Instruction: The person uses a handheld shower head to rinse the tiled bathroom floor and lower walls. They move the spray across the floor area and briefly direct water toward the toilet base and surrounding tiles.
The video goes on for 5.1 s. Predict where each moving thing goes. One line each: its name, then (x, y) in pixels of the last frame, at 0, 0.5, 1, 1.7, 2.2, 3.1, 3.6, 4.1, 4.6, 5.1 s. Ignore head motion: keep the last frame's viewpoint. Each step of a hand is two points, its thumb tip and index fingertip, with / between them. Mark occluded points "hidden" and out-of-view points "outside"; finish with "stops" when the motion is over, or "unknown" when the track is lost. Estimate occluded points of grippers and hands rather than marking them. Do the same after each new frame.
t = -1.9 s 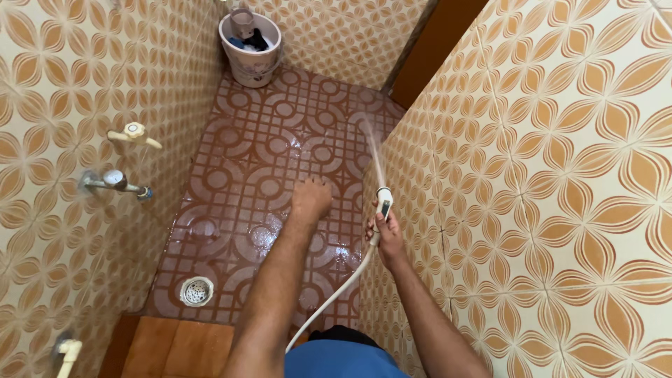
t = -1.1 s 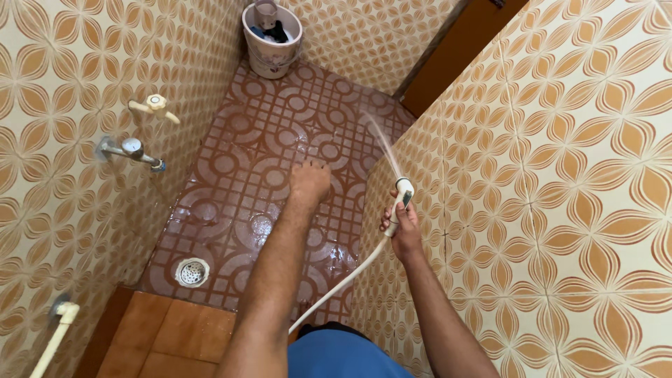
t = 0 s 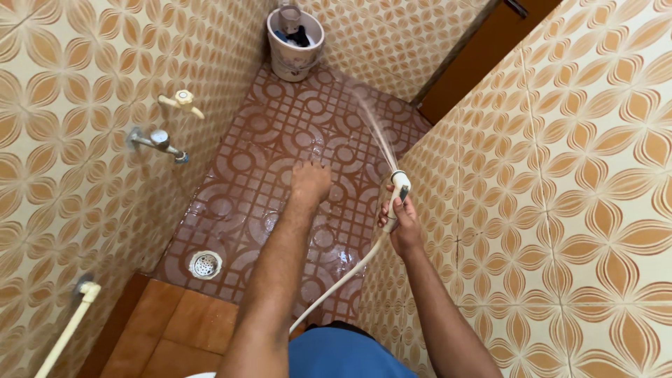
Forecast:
white handheld shower sprayer with hose: (399, 192) (387, 182) (378, 151) (326, 138) (319, 137) (315, 150) (315, 161) (321, 156) (326, 161) (332, 160)
left hand: (324, 176)/(323, 171) (310, 172)/(312, 164) (303, 164)/(303, 156) (277, 171)/(276, 160) (262, 176)/(261, 164) (252, 176)/(253, 164) (309, 151)/(304, 169) (330, 159)/(323, 156) (333, 162)/(330, 165) (336, 163)/(337, 165)
right hand: (398, 199)/(389, 187) (386, 187)/(375, 177) (377, 151)/(367, 147) (327, 139)/(317, 138) (317, 140)/(307, 137) (319, 147)/(306, 154) (319, 153)/(308, 166) (332, 154)/(322, 160) (450, 163)/(444, 159) (462, 183)/(456, 176)

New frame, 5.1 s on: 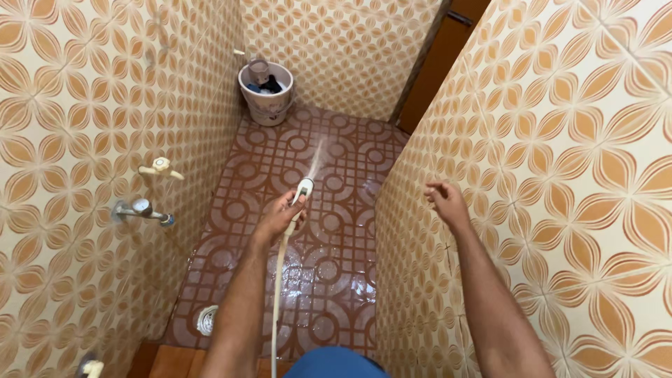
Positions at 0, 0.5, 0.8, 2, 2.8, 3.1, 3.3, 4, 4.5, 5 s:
white handheld shower sprayer with hose: (301, 195) (323, 196) (326, 199) (320, 204) (342, 221) (339, 221) (341, 223) (343, 222) (346, 234) (344, 239)
left hand: (304, 197)/(308, 198) (327, 197)/(330, 200) (326, 201)/(330, 209) (327, 205)/(326, 214) (345, 223)/(346, 230) (341, 223)/(342, 230) (343, 225)/(344, 234) (345, 225)/(347, 231) (347, 230)/(349, 243) (346, 236)/(348, 246)
right hand: (433, 191)/(427, 186) (401, 169)/(401, 164) (422, 168)/(421, 162) (446, 161)/(444, 154) (443, 154)/(442, 149) (440, 152)/(438, 147) (442, 153)/(439, 149) (438, 152)/(435, 147) stops

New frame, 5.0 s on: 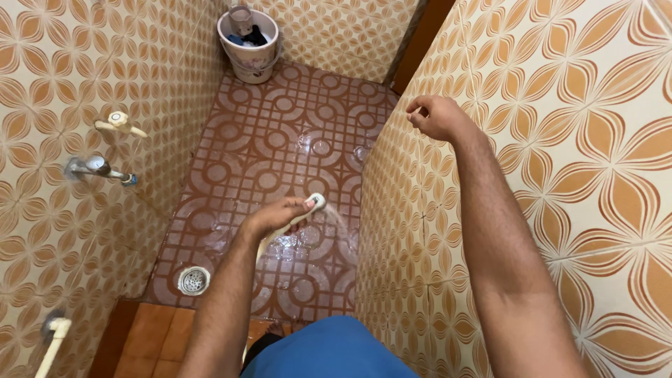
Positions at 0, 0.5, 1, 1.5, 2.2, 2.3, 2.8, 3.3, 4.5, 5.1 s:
white handheld shower sprayer with hose: (310, 207) (296, 191) (291, 193) (287, 200) (283, 188) (285, 193) (271, 183) (266, 175) (294, 170) (285, 160)
left hand: (311, 204)/(315, 214) (299, 193)/(301, 200) (295, 195)/(297, 204) (291, 199)/(290, 212) (289, 190)/(289, 202) (288, 193)/(289, 207) (277, 185)/(277, 196) (274, 176)/(272, 189) (296, 176)/(300, 178) (290, 166)/(295, 165)
right hand: (412, 118)/(411, 113) (409, 119)/(408, 114) (404, 116)/(402, 112) (402, 120)/(399, 114) (400, 118)/(398, 114) (401, 117)/(399, 113) (397, 115)/(396, 110) (347, 102)/(346, 96) (378, 105)/(379, 99) (381, 106)/(383, 100)

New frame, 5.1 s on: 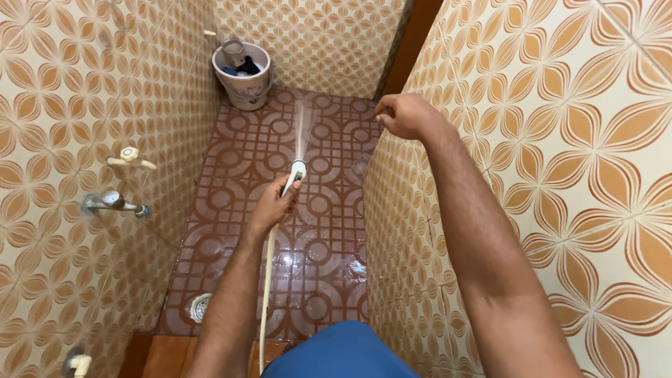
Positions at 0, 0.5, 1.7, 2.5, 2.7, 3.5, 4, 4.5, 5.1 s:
white handheld shower sprayer with hose: (294, 177) (276, 176) (229, 185) (206, 199) (206, 201) (197, 217) (188, 229) (178, 239) (173, 240)
left hand: (300, 182)/(304, 182) (283, 179)/(286, 182) (235, 190)/(238, 188) (216, 200)/(218, 206) (217, 201)/(217, 210) (205, 213)/(208, 234) (196, 223)/(199, 245) (185, 230)/(190, 255) (181, 231)/(186, 253)
right hand: (380, 119)/(381, 114) (362, 111)/(361, 105) (309, 115)/(306, 107) (292, 120)/(288, 112) (293, 122)/(289, 114) (286, 128)/(283, 121) (285, 132)/(280, 125) (275, 138)/(271, 131) (276, 141)/(273, 134)

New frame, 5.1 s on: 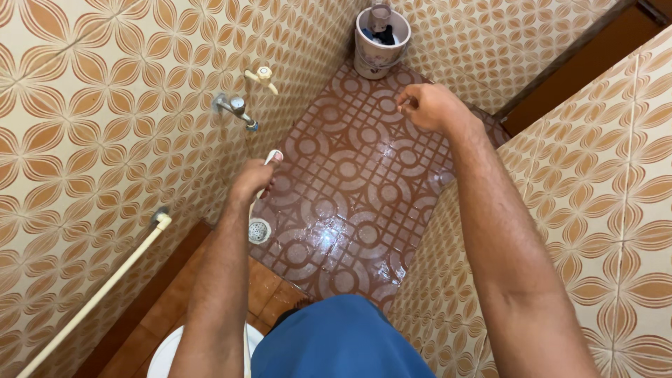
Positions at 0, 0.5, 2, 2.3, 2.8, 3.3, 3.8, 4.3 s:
white handheld shower sprayer with hose: (271, 160) (250, 162) (234, 155) (207, 167) (190, 191) (163, 208) (197, 214) (241, 190)
left hand: (280, 155)/(275, 175) (259, 157)/(251, 181) (242, 147)/(244, 169) (213, 161)/(219, 177) (195, 184)/(204, 202) (166, 199)/(179, 217) (194, 199)/(205, 219) (237, 177)/(247, 197)
right hand: (401, 111)/(401, 103) (394, 109)/(394, 101) (319, 98)/(319, 90) (306, 106)/(305, 98) (216, 129)/(210, 123) (169, 152)/(162, 144) (207, 140)/(203, 134) (265, 132)/(262, 125)

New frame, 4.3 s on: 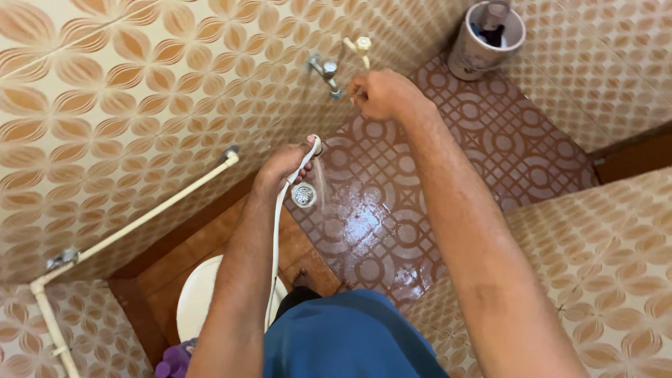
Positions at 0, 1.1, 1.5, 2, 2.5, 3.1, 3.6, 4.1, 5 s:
white handheld shower sprayer with hose: (312, 150) (376, 156) (421, 137) (414, 133) (402, 120) (426, 96) (479, 108) (522, 123) (496, 172)
left hand: (312, 137)/(315, 158) (384, 143)/(379, 163) (426, 131)/(425, 145) (421, 129)/(415, 145) (408, 122)/(402, 134) (433, 99)/(433, 104) (484, 112)/(477, 123) (525, 129)/(521, 136) (510, 167)/(491, 182)
right hand: (355, 101)/(354, 93) (449, 111)/(450, 104) (499, 125)/(499, 117) (507, 125)/(508, 117) (502, 118)/(499, 109) (499, 106)/(501, 97) (548, 122)/(549, 112) (600, 152)/(605, 143) (594, 164)/(596, 157)

